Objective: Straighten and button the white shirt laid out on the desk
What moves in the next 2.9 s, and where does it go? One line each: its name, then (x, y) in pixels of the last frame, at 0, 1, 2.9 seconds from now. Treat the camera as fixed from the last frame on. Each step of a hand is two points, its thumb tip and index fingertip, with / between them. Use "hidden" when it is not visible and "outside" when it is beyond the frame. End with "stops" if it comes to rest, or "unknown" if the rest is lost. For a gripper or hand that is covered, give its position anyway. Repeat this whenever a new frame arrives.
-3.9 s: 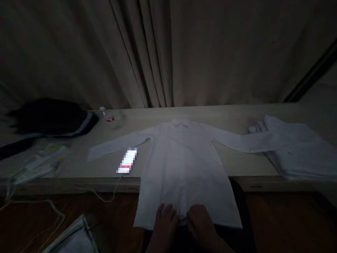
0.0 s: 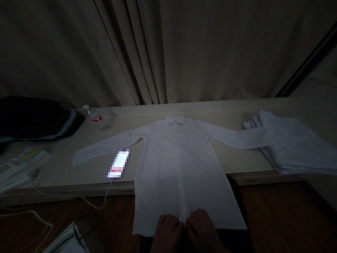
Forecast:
left hand: (182, 229)/(182, 229) (182, 228)/(187, 230) (179, 220)/(182, 223)
right hand: (190, 223)/(189, 228) (193, 232)/(188, 233) (243, 223)/(250, 225)

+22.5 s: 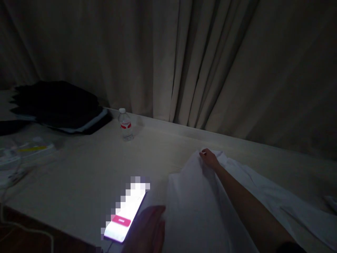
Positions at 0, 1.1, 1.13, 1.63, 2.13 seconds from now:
white long-sleeved button-up shirt: (232, 214) (225, 201) (225, 201) (226, 203) (229, 205)
left hand: (167, 216)/(168, 200) (187, 195)/(182, 178) stops
right hand: (201, 153)/(201, 153) (198, 149)/(196, 148) (197, 149)/(196, 148) (186, 159)/(190, 152) (192, 153)/(196, 148)

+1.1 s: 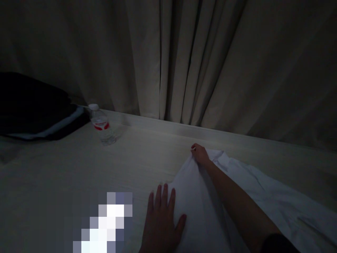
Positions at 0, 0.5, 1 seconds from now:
right hand: (194, 150)/(192, 148) (180, 164)/(185, 154) (187, 155)/(192, 149)

